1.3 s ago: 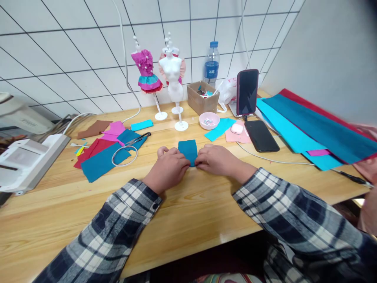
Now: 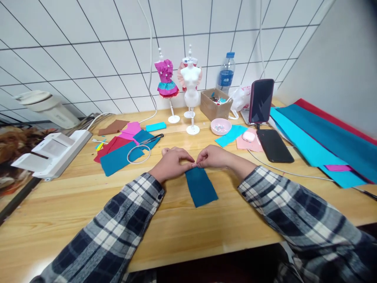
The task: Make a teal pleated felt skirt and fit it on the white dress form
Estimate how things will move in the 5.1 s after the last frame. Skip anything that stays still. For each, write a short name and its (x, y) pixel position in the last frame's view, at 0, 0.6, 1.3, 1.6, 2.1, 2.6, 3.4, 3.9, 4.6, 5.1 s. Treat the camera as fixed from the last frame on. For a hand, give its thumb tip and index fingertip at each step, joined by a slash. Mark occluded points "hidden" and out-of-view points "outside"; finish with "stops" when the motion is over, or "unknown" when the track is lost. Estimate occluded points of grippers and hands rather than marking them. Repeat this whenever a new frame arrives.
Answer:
small dark teal felt strip: (201, 186) (203, 182) (201, 181) (202, 179) (203, 179) (205, 179) (203, 172) (202, 172) (191, 154) (195, 153)
left hand: (196, 166)/(194, 164) (195, 167)/(194, 163) (192, 164)/(193, 165) (191, 163)/(194, 165) (190, 165)/(194, 169) (197, 163)/(198, 159) (195, 159)/(196, 160) (196, 158)/(195, 160) (174, 144)/(172, 134) (196, 167)/(195, 170)
right hand: (198, 167)/(197, 166) (200, 163)/(198, 163) (202, 162)/(200, 162) (204, 161)/(201, 162) (211, 162)/(203, 164) (203, 161)/(203, 162) (201, 161)/(199, 154) (200, 160)/(198, 156) (200, 163)/(198, 164) (203, 164)/(200, 163)

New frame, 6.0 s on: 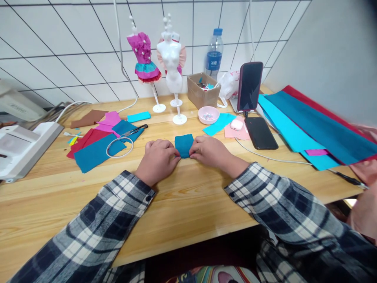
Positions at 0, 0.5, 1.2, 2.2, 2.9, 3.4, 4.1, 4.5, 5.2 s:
small dark teal felt strip: (184, 145) (183, 147) (181, 146) (184, 146) (184, 149) (188, 158) (185, 168) stops
left hand: (179, 157)/(178, 158) (180, 160)/(180, 162) (179, 159)/(175, 160) (184, 157)/(184, 162) (186, 156)/(183, 155) (187, 155)/(185, 154) (182, 155)/(179, 159) (181, 154)/(179, 156) (183, 150)/(183, 152)
right hand: (191, 155)/(190, 156) (192, 156)/(191, 156) (194, 158)/(193, 156) (189, 152)/(191, 149) (193, 152)/(189, 150) (192, 146)/(191, 147) (185, 149)/(184, 146) (186, 151)/(184, 149) (190, 150)/(187, 149)

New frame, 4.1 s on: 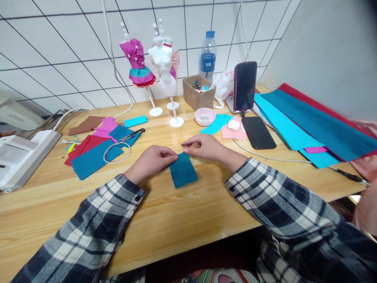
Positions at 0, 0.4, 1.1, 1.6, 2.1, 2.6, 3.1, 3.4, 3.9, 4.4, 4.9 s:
left hand: (180, 158)/(178, 162) (179, 157)/(177, 159) (181, 153)/(181, 155) (179, 152)/(180, 154) (180, 154)/(180, 154) (187, 156)/(186, 158) (186, 155)/(186, 156) stops
right hand: (183, 152)/(182, 149) (184, 154)/(182, 151) (188, 152)/(185, 152) (212, 143)/(209, 145) (206, 145)/(205, 148) (188, 154)/(186, 154) (189, 154)/(185, 155) (192, 152)/(186, 153) (191, 153)/(185, 153) (191, 154)/(183, 154) (190, 151)/(186, 152)

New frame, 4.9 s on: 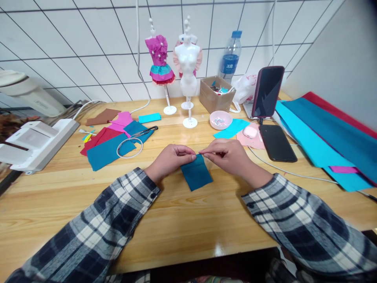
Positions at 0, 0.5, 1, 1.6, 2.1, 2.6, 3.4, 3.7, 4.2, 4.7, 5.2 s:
small dark teal felt strip: (197, 172) (197, 173) (194, 175) (198, 173) (197, 170) (196, 169) (197, 170) (199, 172) (197, 164) (197, 165) (190, 148)
left hand: (199, 158)/(196, 158) (200, 157)/(196, 156) (199, 159)/(196, 158) (201, 158)/(198, 158) (193, 155)/(192, 156) (190, 155)/(191, 155) (189, 160)/(193, 161) (196, 155)/(195, 148) (193, 155)/(194, 155) (192, 155)/(193, 156) (170, 137)/(168, 121)

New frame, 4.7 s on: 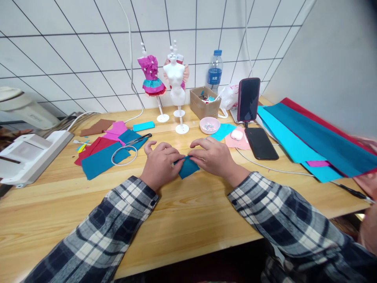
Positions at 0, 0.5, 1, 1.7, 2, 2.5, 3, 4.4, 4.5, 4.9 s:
small dark teal felt strip: (188, 167) (182, 152) (184, 155) (184, 156) (184, 156) (184, 155) (185, 152) (185, 158) (185, 157) (203, 178)
left hand: (184, 159)/(185, 160) (163, 143)/(161, 129) (186, 166)/(185, 168) (182, 165)/(182, 166) (180, 163)/(182, 164) (185, 165)/(186, 169) (185, 162)/(187, 166) (187, 160)/(186, 159) (188, 160)/(187, 159) (177, 146)/(183, 153)
right hand: (191, 157)/(190, 154) (191, 160)/(192, 162) (194, 164)/(193, 164) (193, 163)/(190, 161) (194, 161)/(191, 158) (193, 163)/(191, 159) (193, 166)/(190, 164) (191, 158)/(187, 156) (193, 157)/(189, 157) (202, 169)/(199, 167)

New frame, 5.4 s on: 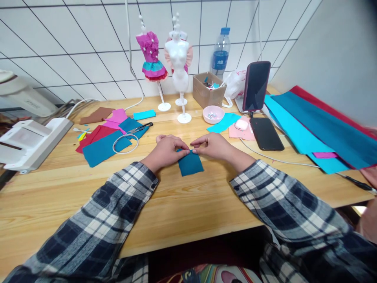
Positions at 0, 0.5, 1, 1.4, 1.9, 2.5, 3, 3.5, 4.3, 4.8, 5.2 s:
small dark teal felt strip: (190, 163) (191, 159) (191, 159) (191, 160) (191, 161) (188, 154) (189, 153) (185, 146) (188, 146) (190, 146) (193, 146)
left hand: (189, 152)/(188, 153) (185, 149)/(186, 150) (184, 154)/(185, 156) (188, 151)/(186, 153) (188, 151)/(189, 151) (187, 145)/(186, 147) (187, 146)/(186, 149) (174, 138)/(174, 130) (185, 151)/(185, 153) (191, 154)/(190, 152) (186, 152)/(192, 152)
right hand: (193, 152)/(191, 148) (197, 147)/(196, 149) (201, 145)/(197, 147) (195, 149)/(196, 150) (194, 150)/(192, 146) (191, 147)/(190, 139) (191, 144)/(191, 144) (194, 147)/(194, 149) (197, 150)/(196, 153) (197, 151)/(196, 153) (197, 154)/(196, 153)

